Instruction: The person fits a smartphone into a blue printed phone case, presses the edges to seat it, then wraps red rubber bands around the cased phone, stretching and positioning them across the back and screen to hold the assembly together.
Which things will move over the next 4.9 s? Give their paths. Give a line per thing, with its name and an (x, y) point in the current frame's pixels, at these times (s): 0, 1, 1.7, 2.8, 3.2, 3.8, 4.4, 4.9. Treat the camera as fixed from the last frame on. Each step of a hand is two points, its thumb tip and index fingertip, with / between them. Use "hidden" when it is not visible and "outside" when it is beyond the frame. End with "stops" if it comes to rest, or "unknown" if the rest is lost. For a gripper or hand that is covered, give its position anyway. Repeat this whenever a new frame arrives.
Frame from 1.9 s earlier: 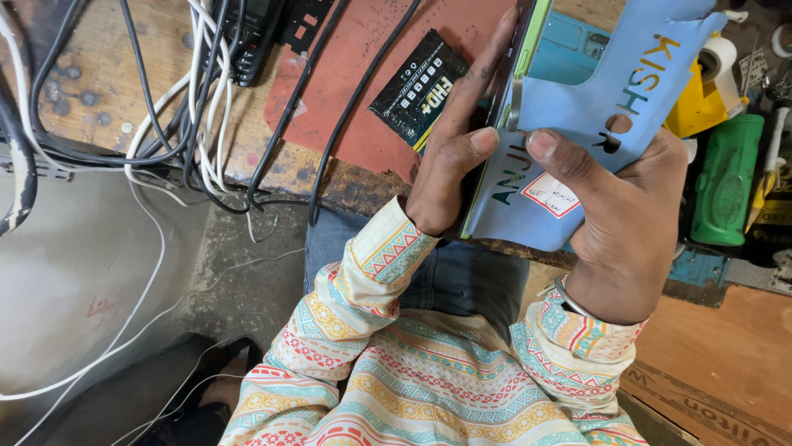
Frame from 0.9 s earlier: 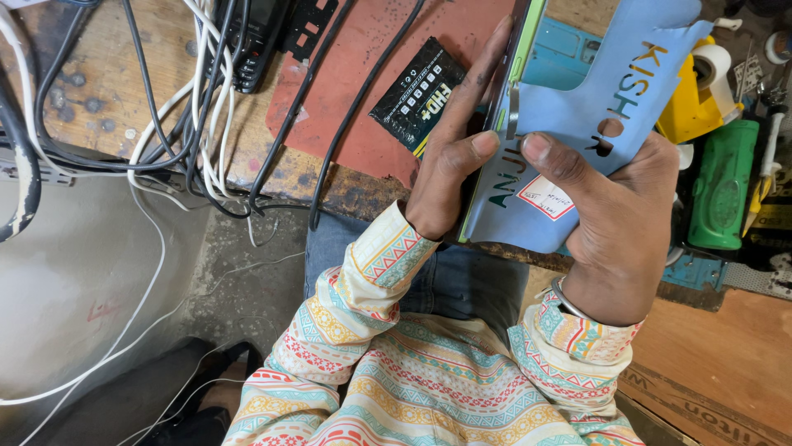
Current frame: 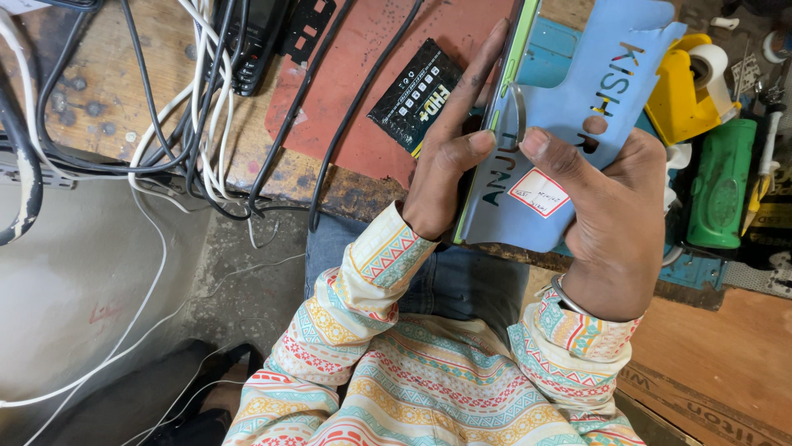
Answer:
green smartphone: (496, 116) (497, 122) (506, 130) (510, 128) (509, 129) (507, 128) stops
blue printed phone case: (569, 129) (516, 132) (519, 145) (522, 144) (521, 145) (519, 147) stops
left hand: (484, 152)/(495, 49) (494, 119)/(505, 38) (495, 164)/(510, 56) (503, 168)/(512, 56) (503, 163)/(512, 59) (512, 135)/(509, 56) (500, 145)/(506, 60) (503, 127)/(519, 63)
right hand: (533, 143)/(559, 124) (528, 139)/(618, 85) (520, 113)/(603, 53) (538, 67)/(569, 53) (534, 70)/(558, 42) (531, 77)/(548, 57) (514, 70)/(540, 45) (514, 71)/(542, 49)

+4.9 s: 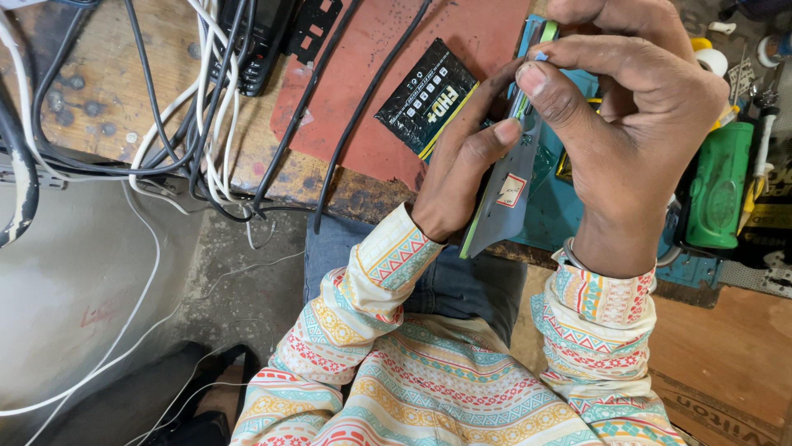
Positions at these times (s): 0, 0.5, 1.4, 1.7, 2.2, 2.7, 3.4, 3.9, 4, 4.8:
green smartphone: (509, 134) (509, 133) (510, 137) (510, 137) (511, 136) (486, 133) (483, 156) (483, 164) (482, 164) (486, 180)
blue printed phone case: (521, 151) (521, 151) (520, 153) (520, 153) (521, 153) (509, 151) (543, 180) (541, 185) (540, 185) (476, 233)
left hand: (510, 129)/(524, 65) (507, 129)/(522, 68) (507, 135)/(512, 76) (514, 130)/(516, 70) (514, 131)/(513, 71) (482, 129)/(514, 83) (465, 136)/(503, 89) (475, 173)/(500, 92) (476, 175)/(498, 92) (505, 190)/(501, 90)
right hand: (525, 74)/(553, 52) (531, 82)/(545, 62) (537, 76)/(553, 49) (540, 58)/(567, 36) (546, 60)/(570, 45) (559, 106)/(589, 56) (507, 186)/(534, 129) (505, 183)/(552, 113) (505, 183)/(549, 114) (579, 150)/(648, 89)

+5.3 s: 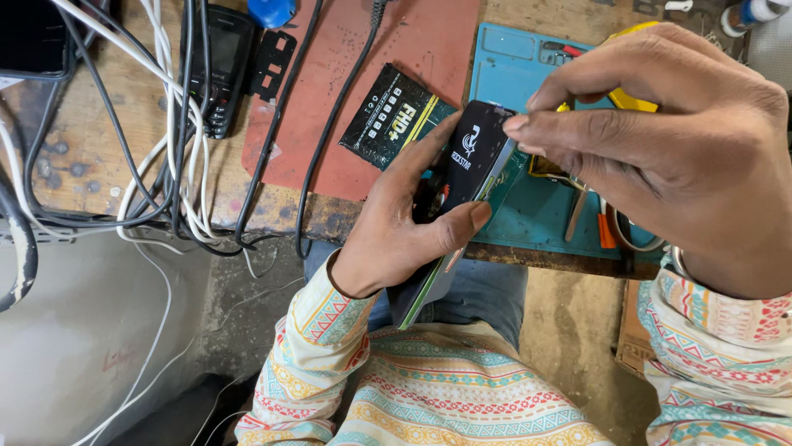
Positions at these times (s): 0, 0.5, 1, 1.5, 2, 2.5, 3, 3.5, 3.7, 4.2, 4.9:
green smartphone: (455, 208) (452, 200) (454, 208) (453, 208) (452, 209) (451, 208) (464, 186) (460, 188) (455, 187) (452, 183) (447, 180)
left hand: (479, 218)/(456, 120) (478, 210)/(444, 108) (483, 223)/(454, 118) (483, 224)/(452, 114) (482, 222)/(451, 114) (480, 215)/(454, 115) (481, 214)/(429, 94) (482, 220)/(421, 92) (480, 218)/(414, 83) (474, 221)/(408, 93) (471, 210)/(404, 89)
right hand: (540, 154)/(518, 126) (531, 155)/(548, 129) (530, 152)/(546, 126) (527, 148)/(543, 127) (522, 144)/(547, 130) (547, 115)/(584, 70) (486, 241)/(546, 171) (476, 247)/(523, 165) (475, 257)/(513, 171) (475, 287)/(518, 181) (523, 273)/(534, 170)

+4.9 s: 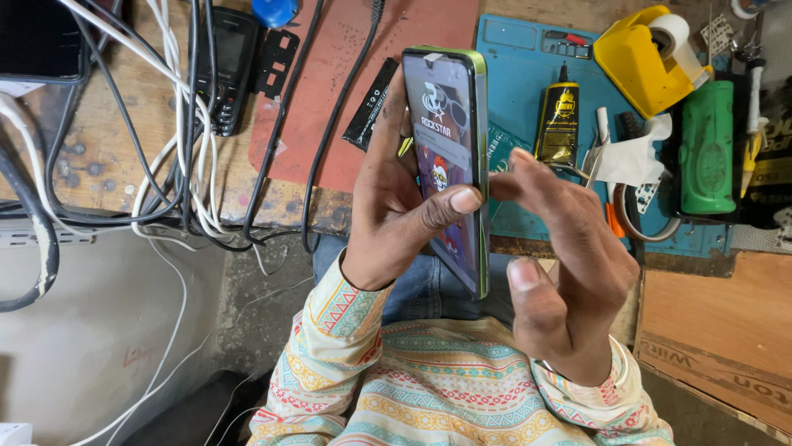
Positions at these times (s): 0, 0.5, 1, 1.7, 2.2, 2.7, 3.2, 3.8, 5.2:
green smartphone: (449, 171) (457, 175) (483, 194) (481, 197) (498, 204) (494, 203) (495, 204) (494, 205) (481, 211)
left hand: (473, 199)/(405, 82) (484, 213)/(417, 88) (495, 251)/(445, 111) (506, 248)/(440, 105) (514, 256)/(465, 113) stops
right hand: (523, 259)/(532, 156) (488, 234)/(517, 158) (514, 158)/(546, 106) (564, 157)/(581, 145) (562, 157)/(594, 135) (567, 157)/(588, 135) (566, 155)/(595, 138) (564, 152)/(593, 135) (551, 137)/(554, 90)

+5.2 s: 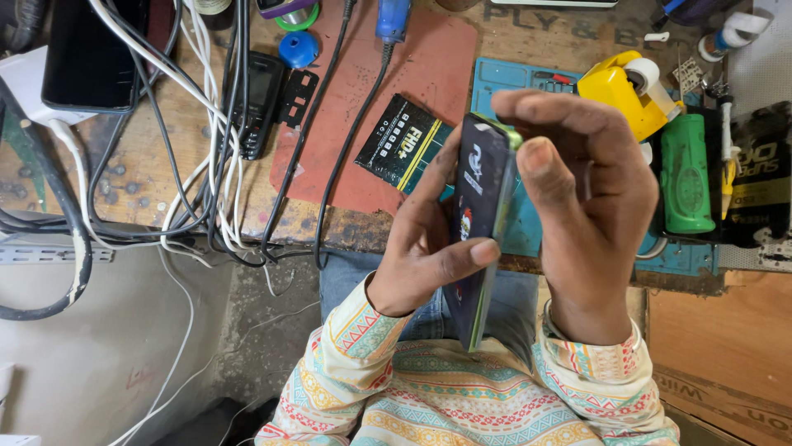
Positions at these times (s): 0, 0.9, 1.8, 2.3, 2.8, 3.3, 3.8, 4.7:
green smartphone: (480, 223) (436, 191) (428, 151) (426, 132) (420, 134) (416, 152) (455, 161) (439, 150)
blue printed phone case: hidden (449, 190) (433, 149) (429, 126) (429, 134) (430, 145) (468, 170) (455, 155)
left hand: (496, 246)/(466, 130) (421, 171)/(450, 155) (398, 147)/(403, 116) (391, 131)/(382, 101) (348, 133)/(400, 107) (340, 121)/(388, 67) (427, 84)/(490, 82) (400, 83)/(448, 56)
right hand: (537, 154)/(539, 118) (494, 178)/(503, 139) (530, 173)/(513, 149) (476, 213)/(479, 212) (505, 209)/(497, 214) (502, 202)/(544, 164) (469, 170)/(543, 81) (428, 303)/(439, 193)

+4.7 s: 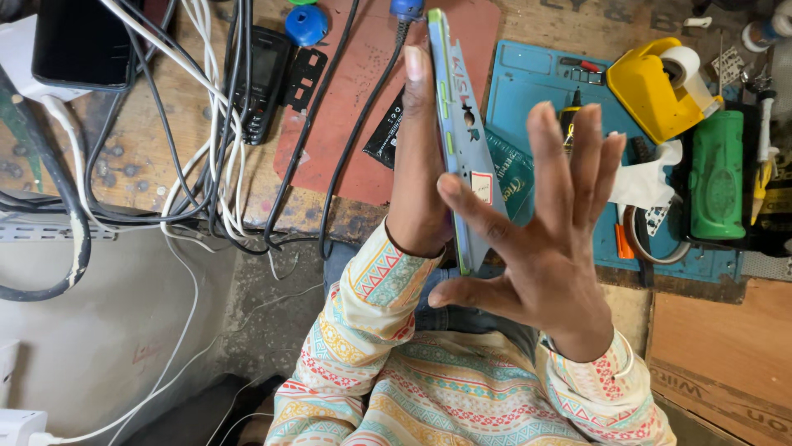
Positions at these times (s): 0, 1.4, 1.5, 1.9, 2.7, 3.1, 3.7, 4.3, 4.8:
green smartphone: (453, 142) (489, 145) (500, 136) (525, 135) (527, 136) (508, 150) (468, 95) (467, 103) (464, 113)
blue printed phone case: (470, 149) (491, 145) (503, 136) (527, 135) (530, 136) (511, 150) (470, 96) (470, 102) (466, 112)
left hand: (414, 68)/(468, 37) (414, 94)/(478, 112) (434, 105)/(483, 128) (473, 131)/(467, 101) (471, 175)/(491, 137) (462, 176)/(480, 156) (452, 137)/(443, 117) (470, 164)/(440, 106) (462, 153)/(440, 100)
right hand: (434, 303)/(451, 188) (550, 162)/(528, 119) (568, 147)/(541, 107) (590, 168)/(565, 115) (564, 170)/(588, 112) (505, 187)/(566, 116) (511, 179)/(538, 138) (495, 184)/(523, 150) (529, 183)/(540, 160)

